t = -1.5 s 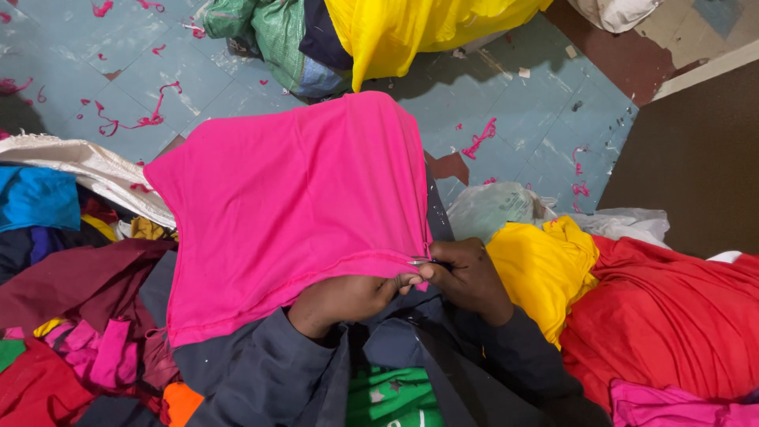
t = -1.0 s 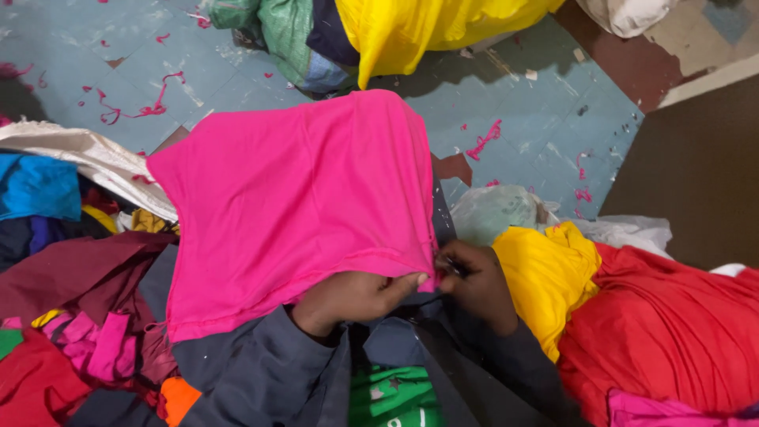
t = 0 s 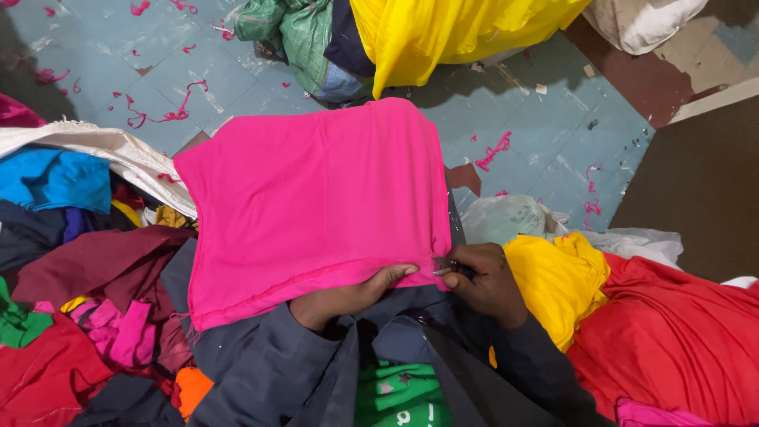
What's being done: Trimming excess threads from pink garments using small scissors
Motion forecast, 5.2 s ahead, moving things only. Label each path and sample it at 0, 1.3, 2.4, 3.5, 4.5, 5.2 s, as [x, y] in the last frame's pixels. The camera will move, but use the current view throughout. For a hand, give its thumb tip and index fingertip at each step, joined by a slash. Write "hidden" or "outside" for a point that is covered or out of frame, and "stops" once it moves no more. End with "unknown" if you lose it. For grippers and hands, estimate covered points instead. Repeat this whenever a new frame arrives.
small blue-handled scissors: [454, 267] [440, 262] [430, 262] [417, 263] [446, 271] [422, 271]
left hand: [409, 263]/[406, 269] [390, 266]/[392, 283] [398, 271]/[391, 295] [402, 275]/[386, 295] [389, 251]/[370, 267] [366, 275]/[368, 286]
right hand: [444, 275]/[448, 273] [428, 276]/[428, 271] [419, 276]/[437, 274] [404, 269]/[425, 277] [415, 272]/[442, 280] [408, 281]/[418, 282]

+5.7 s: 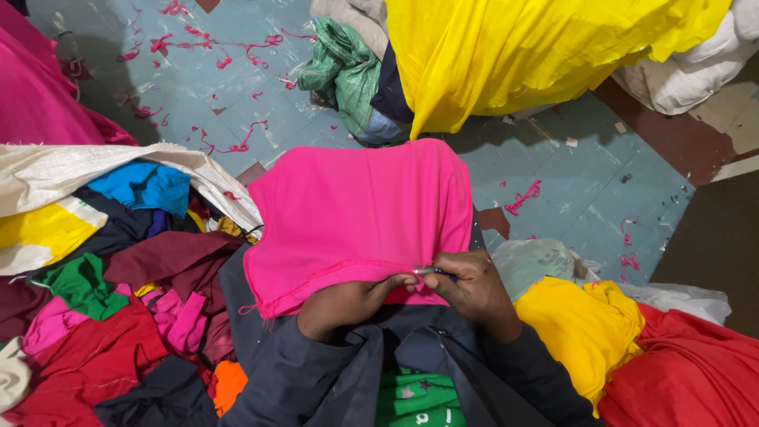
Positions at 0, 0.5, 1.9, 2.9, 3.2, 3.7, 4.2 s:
pink garment: [362, 223] [357, 222] [327, 235] [351, 228] [348, 228] [353, 221] [351, 219]
small blue-handled scissors: [435, 272] [428, 272] hidden [471, 275] [464, 286] [419, 264] [414, 265]
left hand: [405, 281]/[393, 297] [415, 281]/[397, 298] [371, 274]/[388, 251] [368, 276]/[380, 245] [382, 280]/[401, 271] [378, 283]/[389, 282] [374, 277]/[385, 285]

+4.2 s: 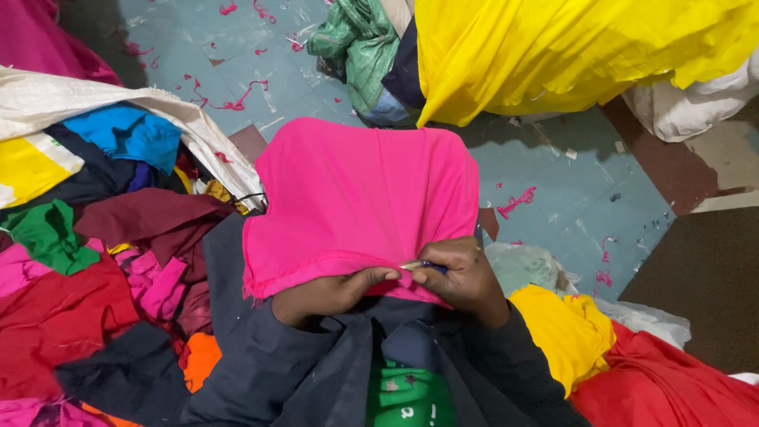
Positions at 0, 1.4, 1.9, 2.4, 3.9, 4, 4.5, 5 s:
small blue-handled scissors: [425, 266] [424, 275] [436, 269] [408, 259] stops
left hand: [382, 273]/[392, 282] [391, 270]/[399, 287] [383, 276]/[389, 276] [386, 281]/[384, 292] [389, 277]/[384, 295] [390, 277]/[384, 295] [395, 280]/[385, 297] [397, 284]/[383, 300]
right hand: [410, 276]/[421, 277] [399, 289]/[420, 281] [423, 286]/[425, 272] [393, 270]/[412, 269] [400, 276]/[414, 274] [400, 276]/[415, 275] [398, 273]/[413, 277] [392, 273]/[409, 276]

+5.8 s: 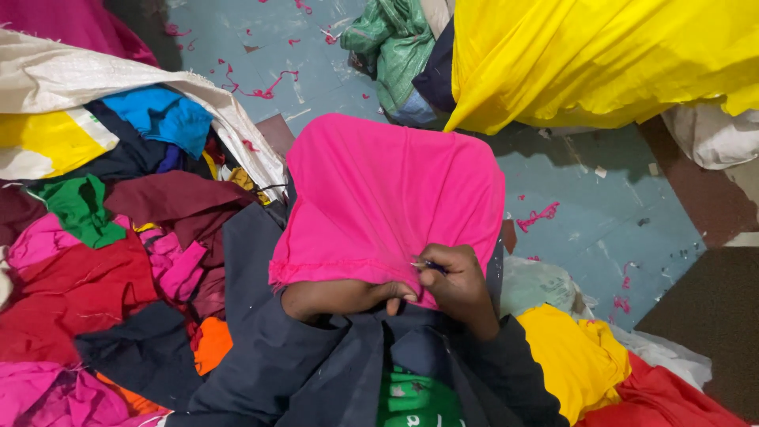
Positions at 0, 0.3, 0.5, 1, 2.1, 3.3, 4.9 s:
small blue-handled scissors: [429, 264] [440, 277] [445, 273] [422, 267] [433, 263] [465, 260] [422, 258]
left hand: [416, 289]/[400, 310] [400, 264]/[400, 283] [380, 259]/[389, 273] [388, 271]/[396, 278] [399, 267]/[400, 274] [417, 234]/[414, 259] [391, 265]/[397, 254]
right hand: [420, 276]/[425, 281] [409, 281]/[426, 279] [416, 279]/[434, 276] [408, 274]/[423, 278] [408, 265]/[420, 264] [436, 259]/[447, 261] [408, 265]/[413, 264]

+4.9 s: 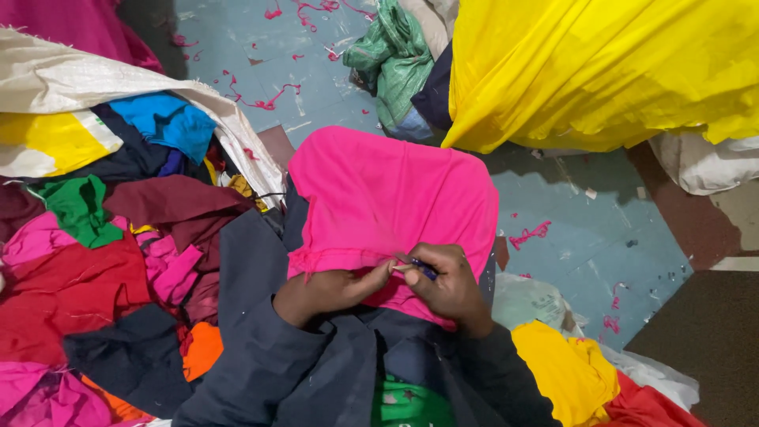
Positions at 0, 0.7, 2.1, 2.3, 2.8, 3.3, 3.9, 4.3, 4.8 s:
pink garment: [394, 210] [394, 209] [393, 210] [392, 210] [392, 210] [389, 211] [393, 210] [387, 218] [354, 219]
small blue-handled scissors: [417, 266] [418, 270] [420, 271] [427, 265] [433, 269] [470, 267] [419, 268] [405, 283] [364, 296]
left hand: [387, 271]/[393, 261] [377, 265]/[391, 272] [382, 282]/[383, 294] [391, 274]/[390, 289] [391, 273]/[387, 286] [407, 272]/[395, 281] [402, 345]/[375, 339] [332, 282]/[326, 263] [324, 307]/[327, 302]
right hand: [404, 271]/[408, 272] [406, 278]/[414, 283] [410, 275]/[421, 290] [429, 268]/[425, 282] [403, 272]/[404, 264] [451, 249]/[433, 236] [385, 263]/[388, 267] [371, 270]/[367, 272] [332, 292]/[332, 295]

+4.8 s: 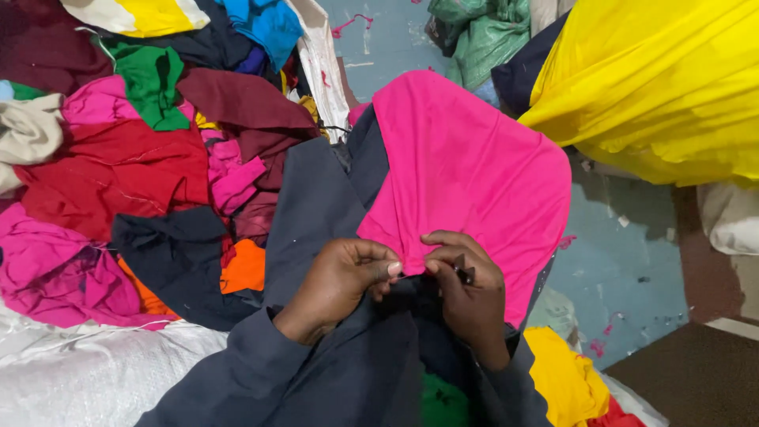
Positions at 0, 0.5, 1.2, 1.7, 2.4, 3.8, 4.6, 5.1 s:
pink garment: [465, 184] [438, 172] [456, 178] [454, 173] [420, 178] [420, 176] [422, 178] [410, 176]
small blue-handled scissors: [463, 269] [435, 254] [463, 264] [465, 261] [427, 294] [418, 282] [425, 297] [422, 293]
left hand: [399, 266]/[400, 261] [393, 261]/[387, 266] [396, 257]/[395, 259] [400, 250]/[406, 252] [398, 257]/[398, 263] [399, 264]/[399, 269] [401, 259]/[402, 265] [388, 262]/[391, 265]
right hand: [429, 255]/[424, 258] [410, 253]/[415, 278] [425, 256]/[429, 252] [433, 251]/[435, 254] [438, 273]/[407, 298] [425, 277]/[412, 306] [438, 288]/[415, 316] [430, 279]/[408, 308]

